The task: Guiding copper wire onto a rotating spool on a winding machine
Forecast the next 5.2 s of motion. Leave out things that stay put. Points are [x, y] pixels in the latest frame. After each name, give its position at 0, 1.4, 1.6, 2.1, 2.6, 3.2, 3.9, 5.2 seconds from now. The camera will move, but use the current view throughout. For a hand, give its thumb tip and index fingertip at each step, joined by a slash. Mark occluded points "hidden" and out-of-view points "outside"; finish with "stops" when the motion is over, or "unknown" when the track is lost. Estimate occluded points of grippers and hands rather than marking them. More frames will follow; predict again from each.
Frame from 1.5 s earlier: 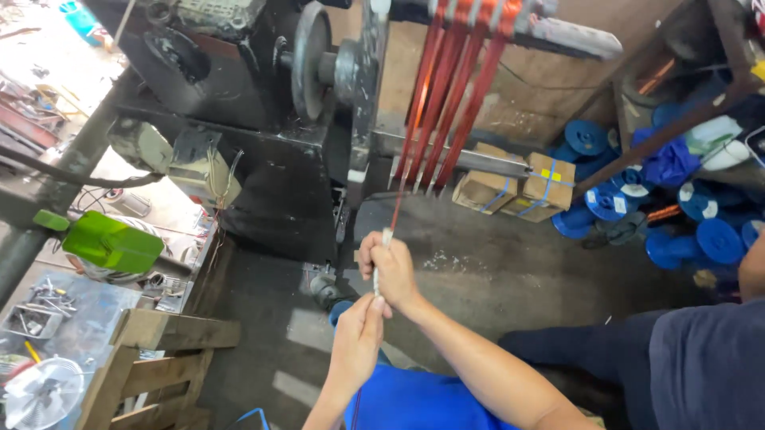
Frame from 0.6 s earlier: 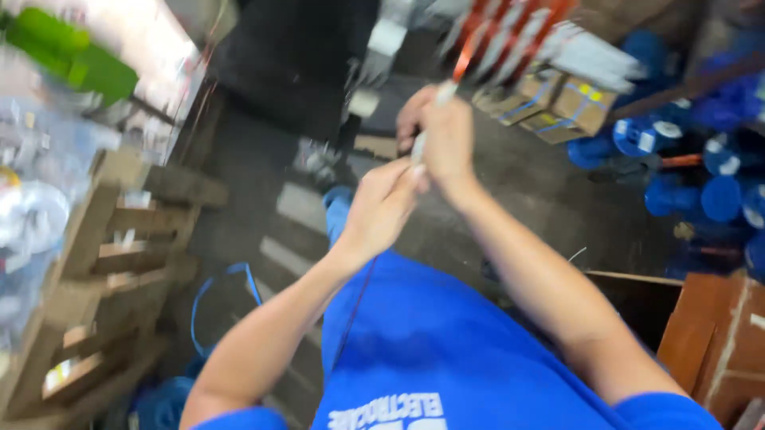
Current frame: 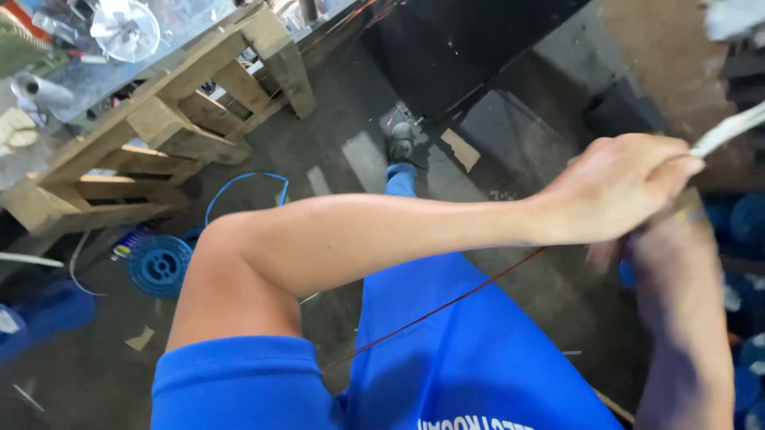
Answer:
white wire guide tube: [726, 130] [626, 159] [620, 169] [628, 181] [635, 166] [653, 153] [590, 152] [603, 159]
copper wire strand: [448, 305] [720, 103] [718, 112] [715, 133] [759, 102] [762, 98] [656, 116] [673, 122]
left hand: [694, 163]/[661, 190] [578, 199]/[575, 229] [584, 205]/[566, 233] [577, 218]/[558, 243] [580, 203]/[556, 217] [591, 197]/[566, 212] [546, 182]/[523, 205] [561, 183]/[535, 213]
right hand: [613, 199]/[604, 248] [632, 197]/[581, 174] [639, 160]/[592, 137] [586, 175]/[577, 159] [603, 170]/[601, 165] [615, 154]/[607, 153] [564, 150]/[558, 143] [574, 159]/[568, 164]

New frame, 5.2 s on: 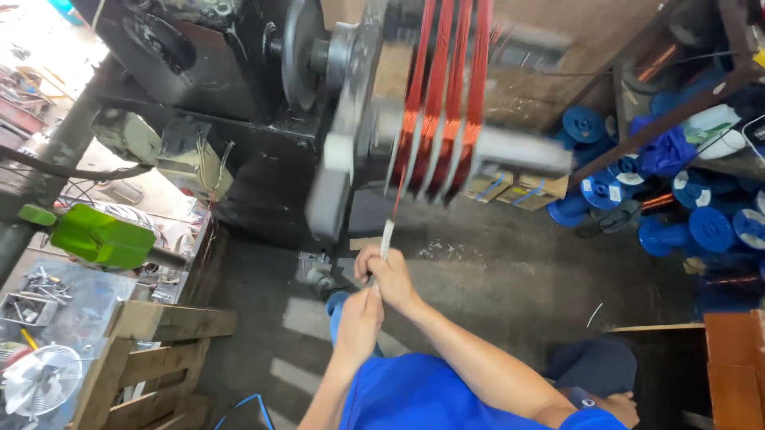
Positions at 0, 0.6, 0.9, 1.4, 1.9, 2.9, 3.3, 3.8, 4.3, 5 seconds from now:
white wire guide tube: [382, 252] [386, 238] [386, 228] [389, 234] [385, 241] [382, 238] [387, 219] [388, 235] [386, 240] [378, 259]
copper wire strand: [396, 203] [404, 173] [399, 181] [406, 169] [399, 191] [398, 182] [401, 165] [411, 156] [403, 181] [391, 206]
left hand: [375, 287]/[377, 320] [380, 277]/[373, 310] [381, 266]/[374, 298] [385, 270]/[376, 299] [380, 279]/[374, 308] [377, 283]/[368, 312] [382, 261]/[373, 297] [382, 285]/[372, 320] [376, 284]/[374, 320] [371, 293]/[370, 323]
right hand: [366, 268]/[365, 275] [377, 249]/[369, 256] [374, 240]/[367, 246] [381, 244]/[374, 251] [375, 251]/[371, 261] [369, 250]/[367, 259] [371, 230]/[370, 238] [368, 245]/[369, 255] [372, 251]/[369, 259] [371, 265]/[366, 274]

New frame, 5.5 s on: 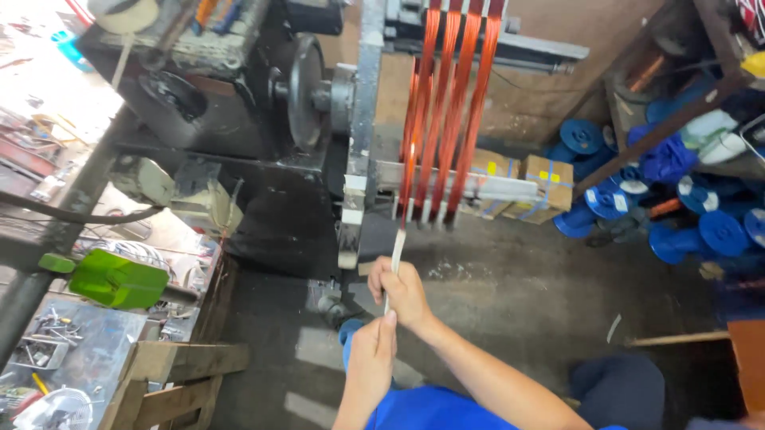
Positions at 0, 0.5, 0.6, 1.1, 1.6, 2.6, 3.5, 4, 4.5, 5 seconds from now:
white wire guide tube: [393, 269] [395, 270] [394, 277] [395, 257] [396, 262] [394, 281] [395, 279] [391, 302] [398, 272] [409, 267]
copper wire strand: [405, 213] [410, 197] [406, 214] [410, 190] [410, 205] [403, 226] [409, 210] [401, 243] [413, 203] [423, 188]
left hand: [390, 314]/[391, 352] [392, 318]/[390, 359] [391, 322]/[391, 364] [394, 306]/[389, 356] [396, 303]/[387, 336] [391, 314]/[384, 342] [395, 316]/[387, 352] [390, 338]/[388, 373] [397, 322]/[387, 365] [408, 321]/[401, 369]
right hand: [379, 277]/[379, 289] [379, 282]/[380, 292] [381, 289]/[380, 298] [379, 271]/[379, 279] [380, 258]/[383, 282] [385, 288]/[383, 298] [387, 287]/[384, 299] [383, 311]/[381, 320] [381, 284]/[380, 294] [387, 280]/[391, 291]

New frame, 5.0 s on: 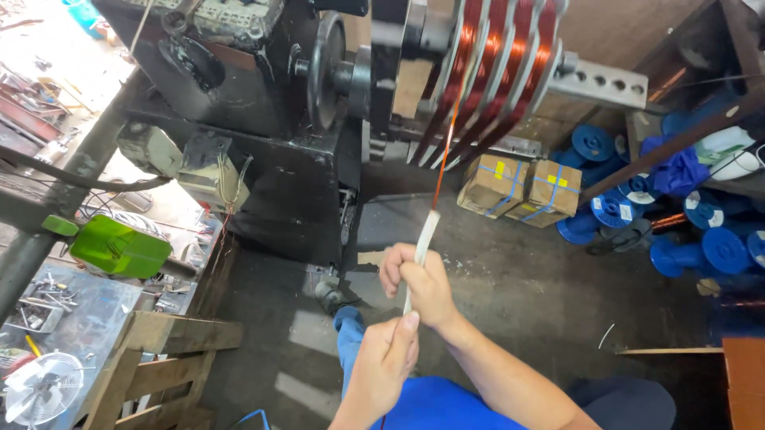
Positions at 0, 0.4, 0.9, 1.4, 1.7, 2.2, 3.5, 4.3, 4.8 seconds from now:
white wire guide tube: [418, 260] [409, 265] [413, 242] [410, 257] [403, 258] [402, 257] [403, 266] [407, 268] [419, 243]
copper wire strand: [440, 182] [428, 203] [438, 167] [436, 177] [421, 202] [424, 184] [423, 202] [424, 207] [440, 164]
left hand: [414, 314]/[403, 362] [404, 313]/[392, 358] [407, 294]/[394, 340] [406, 317]/[394, 362] [398, 302]/[385, 340] [397, 300]/[383, 339] [397, 311]/[389, 346] [404, 315]/[394, 355] [415, 295]/[400, 338]
right hand: [396, 272]/[399, 283] [391, 277]/[391, 286] [393, 254]/[392, 264] [388, 249]/[391, 280] [388, 268]/[387, 276] [389, 265]/[387, 276] [391, 275]/[389, 285] [392, 279]/[390, 288] [401, 257]/[400, 265]

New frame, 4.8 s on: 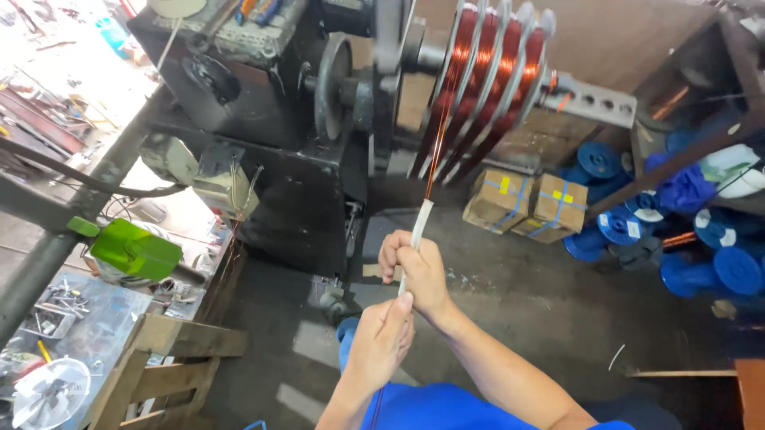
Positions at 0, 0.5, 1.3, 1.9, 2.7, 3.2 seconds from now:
white wire guide tube: [414, 245] [410, 238] [407, 244] [420, 231] [421, 229] [433, 213]
copper wire strand: [434, 171] [430, 173] [423, 185] [437, 174] [439, 166] [452, 145]
left hand: [409, 295]/[393, 336] [402, 295]/[393, 337] [400, 288]/[391, 322] [411, 275]/[402, 309] [413, 277]/[402, 311] [429, 263]/[416, 307]
right hand: [396, 258]/[395, 266] [396, 234]/[390, 263] [396, 251]/[392, 262] [409, 239]/[404, 248] [409, 237]/[407, 249] [414, 227]/[415, 233]

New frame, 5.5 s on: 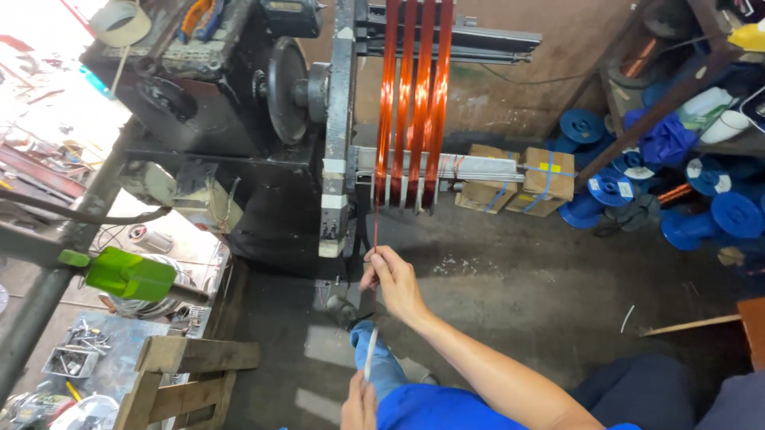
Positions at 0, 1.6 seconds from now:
white wire guide tube: [369, 356] [357, 373]
copper wire strand: [375, 239] [358, 288]
right hand: [374, 255]/[365, 264] [354, 324]/[344, 331]

